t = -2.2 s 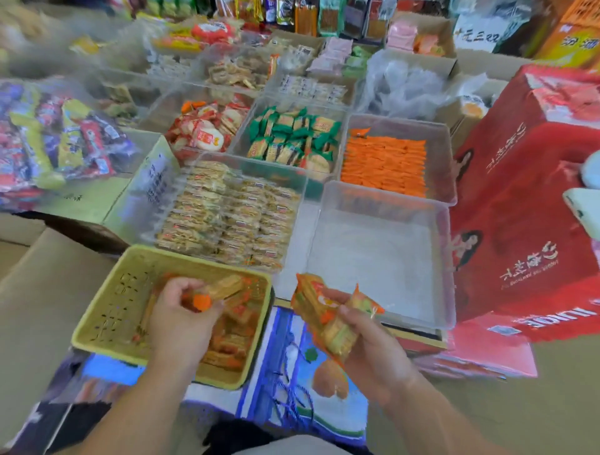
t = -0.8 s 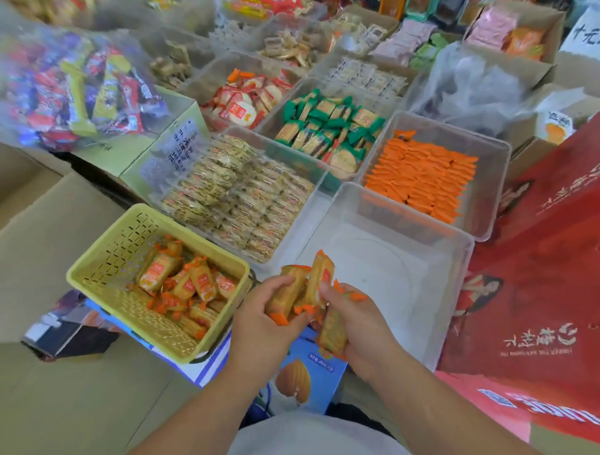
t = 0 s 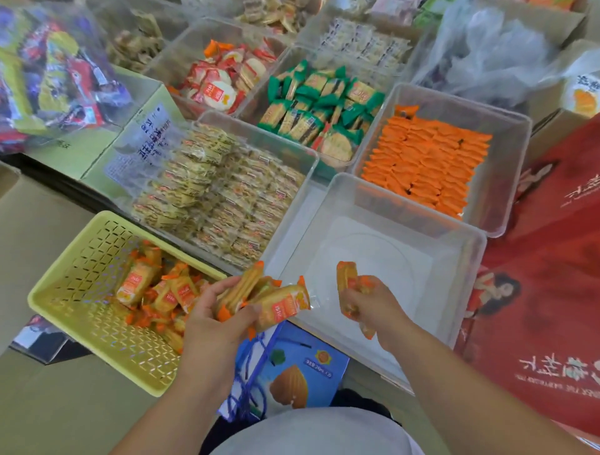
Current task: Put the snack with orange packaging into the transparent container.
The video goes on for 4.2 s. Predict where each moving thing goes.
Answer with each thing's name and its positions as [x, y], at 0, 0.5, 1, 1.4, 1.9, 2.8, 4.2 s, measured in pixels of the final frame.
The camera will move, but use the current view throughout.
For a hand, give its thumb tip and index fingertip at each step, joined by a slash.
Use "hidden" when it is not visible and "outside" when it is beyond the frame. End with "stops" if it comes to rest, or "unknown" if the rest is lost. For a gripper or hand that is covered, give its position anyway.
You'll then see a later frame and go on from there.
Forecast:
bunch of orange snack packets: [262, 300] [237, 291] [227, 297] [235, 293] [286, 280] [307, 293] [306, 297]
orange snack packet: [350, 291] [313, 309] [305, 308] stops
orange snack packet: [240, 289] [208, 285] [198, 290] [205, 286] [258, 271] [226, 290] [318, 265]
left hand: [257, 307]/[243, 279] [238, 304]/[215, 275] [222, 307]/[205, 281] [229, 303]/[216, 276] [269, 280]/[271, 265] [224, 291]/[227, 279] [301, 316]/[274, 266]
right hand: [346, 300]/[353, 298] [322, 313]/[319, 314] [310, 284]/[316, 266] [299, 281]/[305, 278] [297, 274]/[285, 270] [307, 304]/[315, 264] [313, 275]/[327, 254]

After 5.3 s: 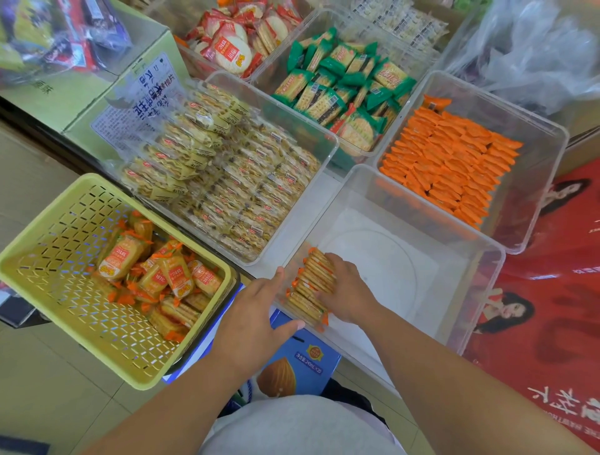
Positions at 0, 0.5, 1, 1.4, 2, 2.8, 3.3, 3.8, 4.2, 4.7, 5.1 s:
bunch of orange snack packets: hidden hidden hidden hidden hidden [83, 250] outside outside outside [27, 310] [146, 346]
orange snack packet: [321, 263] [333, 267] stops
left hand: [302, 319]/[279, 260] [286, 337]/[272, 289] [151, 262]/[111, 222] [170, 269]/[144, 218] [160, 270]/[164, 234] [122, 250]/[102, 236] outside [9, 279]/[11, 248] [2, 271]/[16, 243] [56, 310]/[48, 239] [147, 315]/[173, 278]
right hand: [315, 291]/[325, 252] [315, 291]/[333, 252] [205, 298]/[216, 275] [150, 339]/[166, 314] [147, 346]/[170, 311] [161, 316]/[183, 284] [152, 268]/[171, 250] [154, 271]/[208, 267] [144, 272]/[184, 261] [51, 316]/[105, 245] [175, 332]/[172, 312]

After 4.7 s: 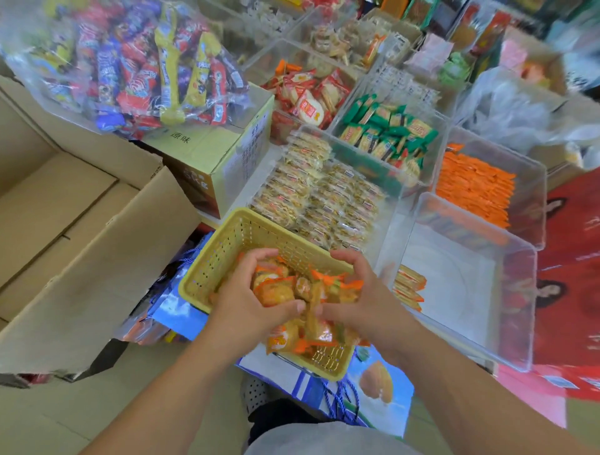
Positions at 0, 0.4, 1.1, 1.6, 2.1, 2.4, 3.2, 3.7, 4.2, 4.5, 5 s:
bunch of orange snack packets: [305, 305] [387, 323] [465, 316] [451, 293] [458, 282] [455, 262] [410, 256] [407, 255] [425, 257] stops
left hand: [307, 307]/[283, 253] [390, 300]/[371, 277] [461, 298]/[438, 272] [479, 278]/[450, 251] [454, 240]/[444, 236] [450, 268]/[431, 245] [440, 307]/[392, 255] [436, 310]/[394, 253] [390, 281]/[377, 276] [287, 282]/[269, 255] [294, 298]/[295, 272]
right hand: [313, 310]/[327, 255] [399, 313]/[371, 305] [480, 284]/[443, 267] [448, 265]/[427, 265] [459, 281]/[423, 258] [451, 269]/[451, 243] [408, 263]/[415, 233] [405, 264]/[413, 232] [411, 267]/[416, 242] [357, 312]/[351, 288] [326, 331]/[322, 312]

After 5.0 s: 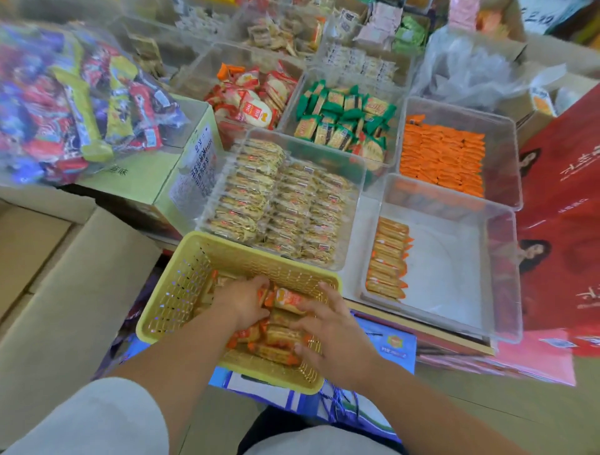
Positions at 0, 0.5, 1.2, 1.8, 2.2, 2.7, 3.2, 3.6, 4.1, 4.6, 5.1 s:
small stack of orange snack packets: hidden [260, 288] [402, 268] [440, 226] [421, 221] [407, 221] [415, 219] [393, 213] [397, 217] stops
left hand: [268, 312]/[266, 284] [264, 308]/[278, 269] [395, 249]/[388, 236] [422, 241]/[406, 219] [411, 250]/[393, 226] [412, 247]/[400, 220] [406, 252]/[385, 204] [400, 251]/[382, 207] [401, 247]/[380, 209] [404, 250]/[389, 235] [228, 324]/[240, 289]
right hand: [295, 345]/[290, 324] [294, 338]/[293, 294] [404, 290]/[392, 245] [440, 239]/[443, 223] [429, 232]/[427, 216] [415, 232]/[413, 216] [412, 222]/[422, 218] [387, 225]/[404, 211] [377, 237]/[384, 214] [387, 234]/[389, 215] [294, 333]/[292, 316]

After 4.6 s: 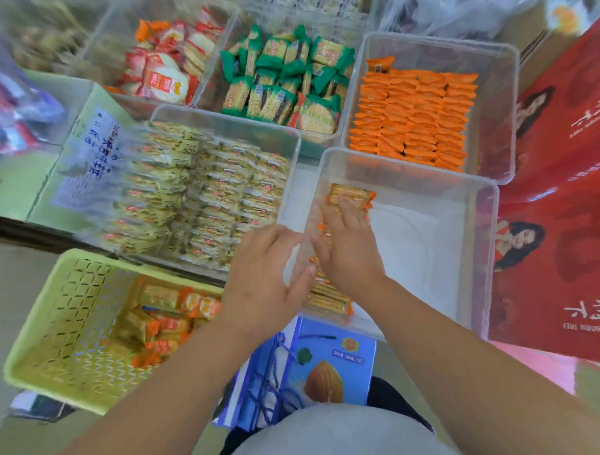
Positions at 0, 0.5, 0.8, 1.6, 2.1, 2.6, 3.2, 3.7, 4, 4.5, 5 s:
bunch of orange snack packets: hidden [163, 338] [163, 338] [168, 343] [161, 346] [138, 355] [93, 364] outside outside outside outside
left hand: [309, 263]/[299, 239] [124, 352]/[146, 307] [134, 365]/[152, 324] [152, 374]/[169, 314] [135, 390]/[164, 338] [141, 373]/[149, 349] [99, 383]/[119, 351] outside outside outside outside
right hand: [314, 231]/[323, 203] [170, 374]/[186, 345] [181, 377]/[199, 350] [180, 374]/[200, 355] [180, 377]/[203, 356] [158, 395]/[196, 345] [125, 401]/[138, 378] [58, 343]/[74, 349] outside outside outside

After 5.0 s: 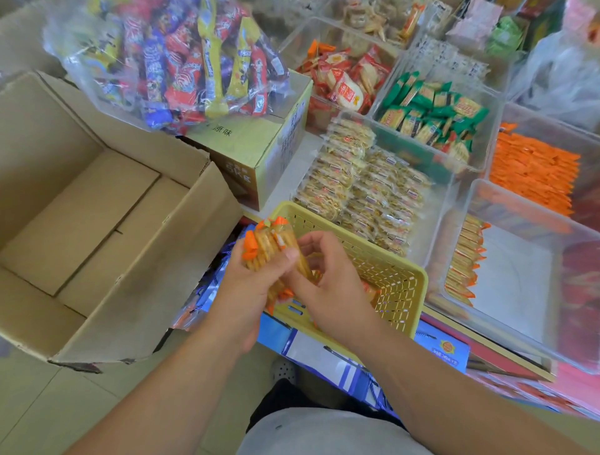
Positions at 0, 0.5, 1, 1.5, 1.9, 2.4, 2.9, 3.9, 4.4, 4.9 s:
bunch of orange snack packets: [274, 255] [222, 261] [231, 261] [403, 272] [498, 298] [504, 322] [509, 302] [500, 292] [477, 307] [521, 312]
orange snack packet: hidden [287, 279] [302, 290] [506, 272] [524, 305] [494, 326] [505, 323] stops
orange snack packet: hidden hidden hidden hidden hidden hidden hidden [478, 306] [478, 306] [524, 284]
left hand: [295, 254]/[285, 236] [251, 260]/[239, 246] [256, 258]/[245, 245] [441, 289]/[404, 265] [532, 305]/[483, 288] [539, 321]/[482, 312] [536, 300]/[504, 295] [490, 282]/[477, 282] [488, 287]/[478, 285] [541, 263]/[516, 264]
right hand: [280, 264]/[293, 246] [286, 277]/[284, 281] [293, 295]/[293, 289] [489, 284]/[502, 259] [515, 315]/[509, 303] [502, 324]/[479, 312] [492, 305]/[484, 300] [504, 309]/[499, 288] [478, 313]/[474, 289] [524, 272]/[513, 272]

